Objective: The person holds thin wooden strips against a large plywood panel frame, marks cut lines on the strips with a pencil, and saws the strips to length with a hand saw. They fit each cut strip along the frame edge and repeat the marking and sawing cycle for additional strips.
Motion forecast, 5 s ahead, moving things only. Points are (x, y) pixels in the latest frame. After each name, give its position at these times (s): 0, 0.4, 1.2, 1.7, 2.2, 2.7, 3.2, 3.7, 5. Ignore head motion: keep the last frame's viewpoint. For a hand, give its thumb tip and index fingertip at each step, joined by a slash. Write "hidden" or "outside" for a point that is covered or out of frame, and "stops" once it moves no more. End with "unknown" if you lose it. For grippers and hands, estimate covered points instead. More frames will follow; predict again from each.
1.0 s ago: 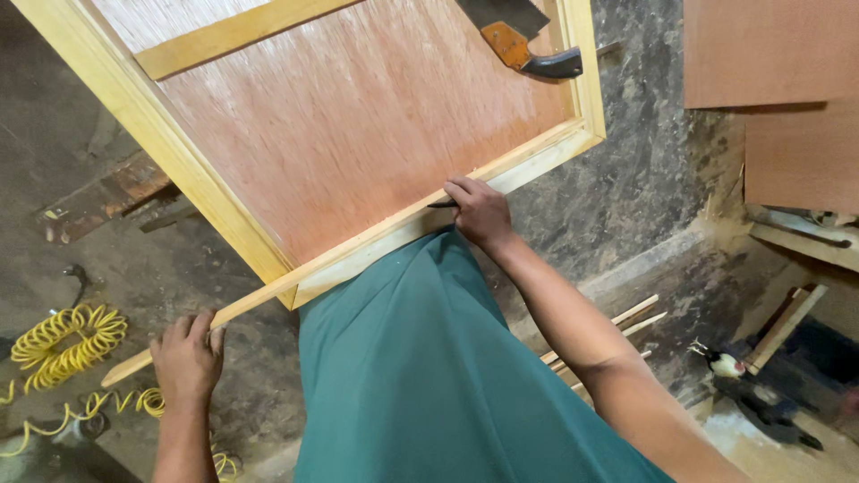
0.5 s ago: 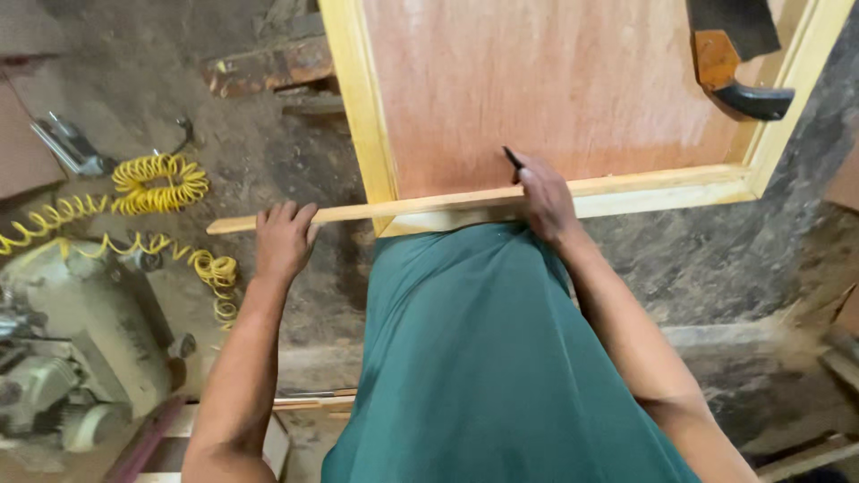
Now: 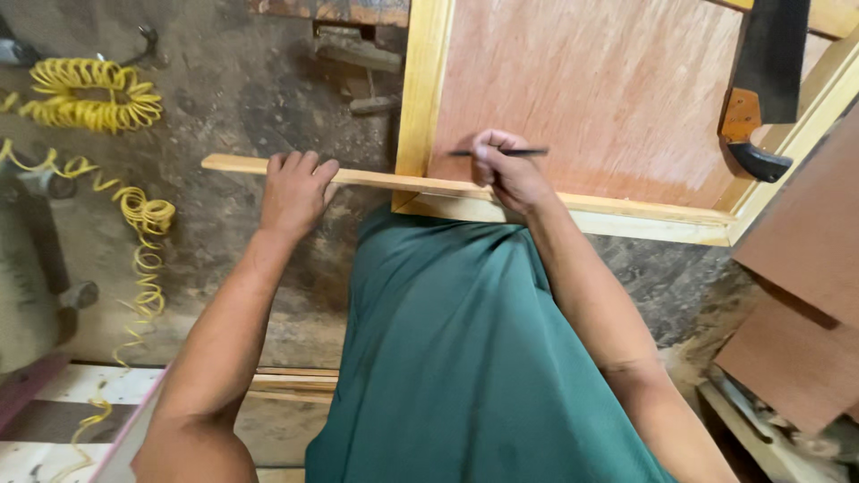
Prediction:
long thin wooden strip: (467, 189) (456, 189) (472, 195) (469, 195) (470, 195) (445, 175) (551, 163) outside (652, 190)
black pencil: (499, 152) (476, 141) (462, 140) (460, 141) (459, 141) (512, 58) stops
hand saw with orange and black handle: (768, 64) (768, 64) (768, 64) (768, 64) (768, 64) (768, 64) (768, 64) (825, 20) (796, 317)
left hand: (336, 187)/(333, 171) (340, 185)/(336, 169) (337, 189)/(333, 171) (337, 188)/(332, 172) (336, 190)/(331, 173) (325, 166)/(322, 145) (455, 192)/(356, 202) (758, 221)/(759, 175) (641, 206)/(631, 177)
right hand: (475, 139)/(477, 151) (441, 152)/(438, 154) (430, 159)/(431, 168) (433, 162)/(433, 171) (432, 166)/(432, 174) (495, 182)/(493, 166) (685, 251)/(716, 235) (806, 149)/(796, 131) (718, 349)/(711, 347)

